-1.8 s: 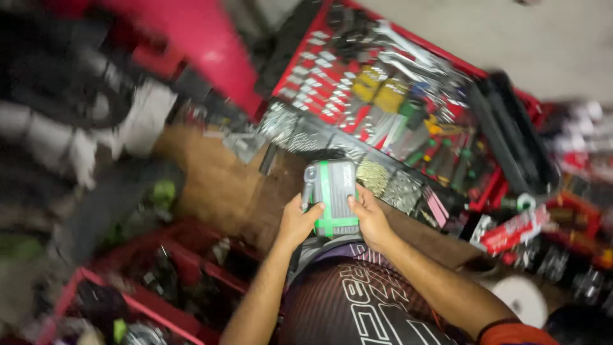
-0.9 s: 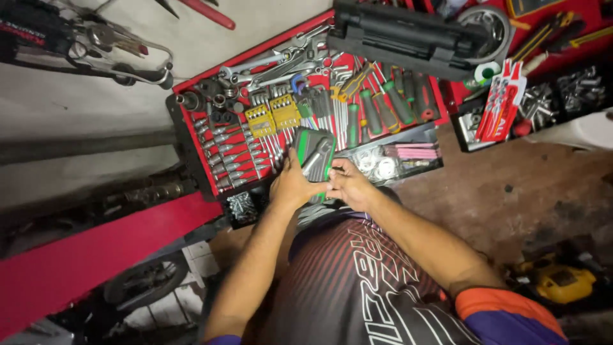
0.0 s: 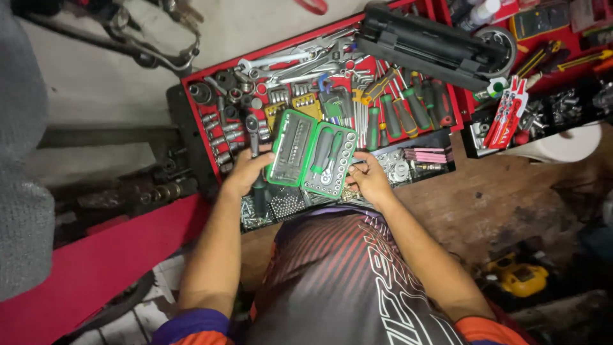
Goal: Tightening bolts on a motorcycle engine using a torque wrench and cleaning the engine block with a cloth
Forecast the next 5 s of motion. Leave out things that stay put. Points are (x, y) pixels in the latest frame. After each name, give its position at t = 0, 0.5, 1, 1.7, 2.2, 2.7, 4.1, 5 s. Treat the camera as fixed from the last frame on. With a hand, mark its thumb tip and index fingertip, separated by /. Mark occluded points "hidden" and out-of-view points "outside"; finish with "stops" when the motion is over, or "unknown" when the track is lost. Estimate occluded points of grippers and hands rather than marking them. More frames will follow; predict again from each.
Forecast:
torque wrench with green rings: (257, 165) (260, 165) (241, 175) (277, 234) (296, 208) (342, 210) outside outside
small chrome socket: hidden hidden hidden hidden (343, 165) (374, 207) hidden hidden
left hand: (279, 154)/(276, 148) (274, 160)/(270, 156) (254, 167)/(251, 166) (288, 223)/(286, 231) (303, 208)/(301, 202) (345, 214)/(359, 186) outside outside
right hand: (350, 167)/(356, 156) (363, 164)/(365, 152) (356, 161)/(354, 153) (349, 152)/(346, 146) (353, 166)/(343, 156) (374, 215)/(382, 202) outside outside

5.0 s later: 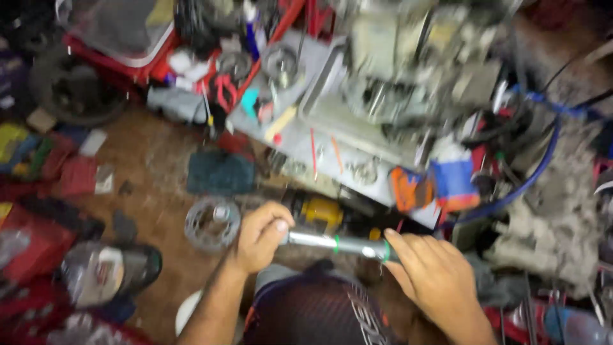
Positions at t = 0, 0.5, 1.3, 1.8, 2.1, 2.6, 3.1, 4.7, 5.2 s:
torque wrench with green rings: (352, 245) (565, 18) (586, 14) outside (535, 13) (515, 13) (520, 53) (433, 1) outside
left hand: (284, 221)/(291, 222) outside outside outside outside outside outside (406, 106)/(435, 92) outside
right hand: (386, 260)/(390, 231) (594, 125)/outside outside outside (579, 128)/outside (564, 152)/outside (611, 193)/outside unknown

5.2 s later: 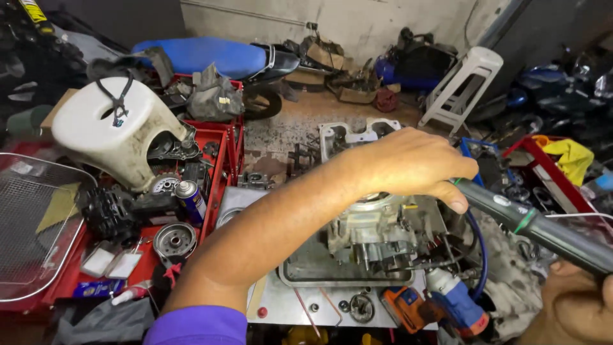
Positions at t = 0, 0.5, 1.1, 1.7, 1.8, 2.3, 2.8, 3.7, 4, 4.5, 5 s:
torque wrench with green rings: (498, 208) (494, 150) (428, 106) (428, 107) (427, 104) (419, 106) (426, 119) (427, 126) (444, 109) (465, 112) (440, 99)
left hand: (459, 213)/(456, 184) (432, 135)/(429, 139) (381, 117)/(380, 121) (392, 101)/(381, 126) (394, 98)/(383, 124) (379, 90)/(366, 130) (369, 86)/(358, 122) (376, 119)/(375, 115) (376, 109)/(372, 116) (399, 126)/(401, 120) (399, 118)/(394, 117)

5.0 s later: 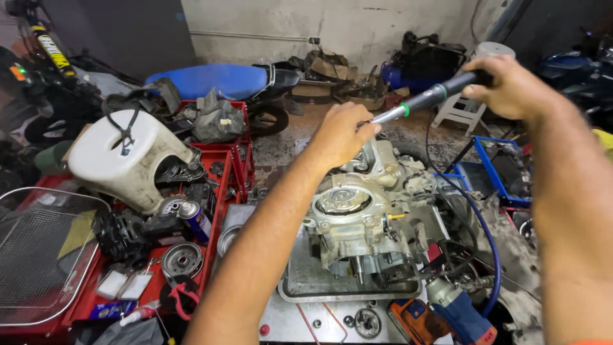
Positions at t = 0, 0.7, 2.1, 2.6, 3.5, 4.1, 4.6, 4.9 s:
torque wrench with green rings: (423, 101) (459, 145) (403, 203) (300, 256) (283, 246) (261, 224) (241, 205) (254, 226)
left hand: (379, 124)/(376, 123) (379, 115)/(369, 135) (322, 173)/(342, 156) (321, 173)/(348, 154) (283, 285)/(270, 245) (233, 274)/(231, 240) (212, 235)/(220, 203) (240, 272)/(236, 243)
right hand: (471, 90)/(469, 71) (527, 174)/(560, 149) unknown

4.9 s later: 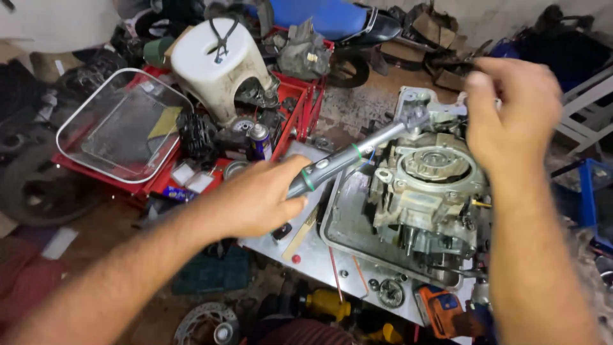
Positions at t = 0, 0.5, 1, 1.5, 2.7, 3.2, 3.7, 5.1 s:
torque wrench with green rings: (328, 168) (330, 238) (337, 280) (332, 280) (324, 275) (323, 259) (319, 246) (318, 254)
light grey cloth: (176, 221) (176, 221) (176, 221) (176, 221) (176, 217) (176, 220) (160, 231) (243, 229)
left hand: (302, 205)/(305, 177) (345, 230)/(347, 226) (300, 197)/(316, 216) (288, 196)/(303, 214) (193, 228)/(187, 221) (189, 234)/(187, 232) (110, 203)/(130, 208) (262, 244)/(271, 220)
right hand: (468, 91)/(468, 84) (365, 311)/(367, 276) outside/(377, 333) outside/(381, 341) (337, 322)/(331, 326) (326, 299)/(327, 297) (318, 283)/(331, 282) (265, 259)/(277, 228)

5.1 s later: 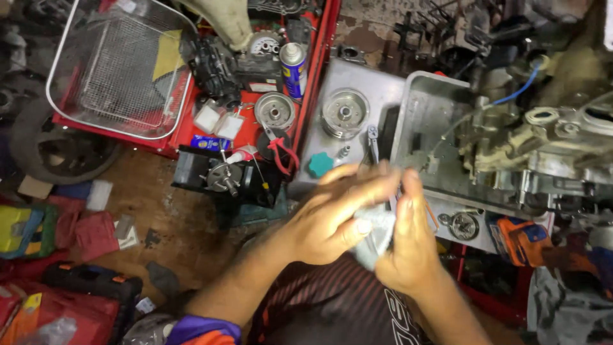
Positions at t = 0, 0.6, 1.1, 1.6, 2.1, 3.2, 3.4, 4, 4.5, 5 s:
light grey cloth: (374, 233) (375, 238) (373, 189) (355, 168) (307, 146) (563, 121) (588, 132) outside outside outside
left hand: (377, 231)/(378, 195) (308, 180)/(335, 111) (332, 164)/(363, 117) (352, 167)/(331, 134) (350, 212)/(332, 187) (547, 125)/(558, 113) (589, 117)/(590, 108) (599, 136)/(603, 132) outside (594, 116)/outside
right hand: (360, 231)/(374, 197) (390, 197)/(384, 175) (379, 173)/(378, 162) (370, 184)/(357, 159) (374, 236)/(393, 184) (473, 272)/(469, 243) (482, 274)/(477, 246) (471, 285)/(466, 259) (479, 276)/(482, 255) (474, 267)/(478, 248)

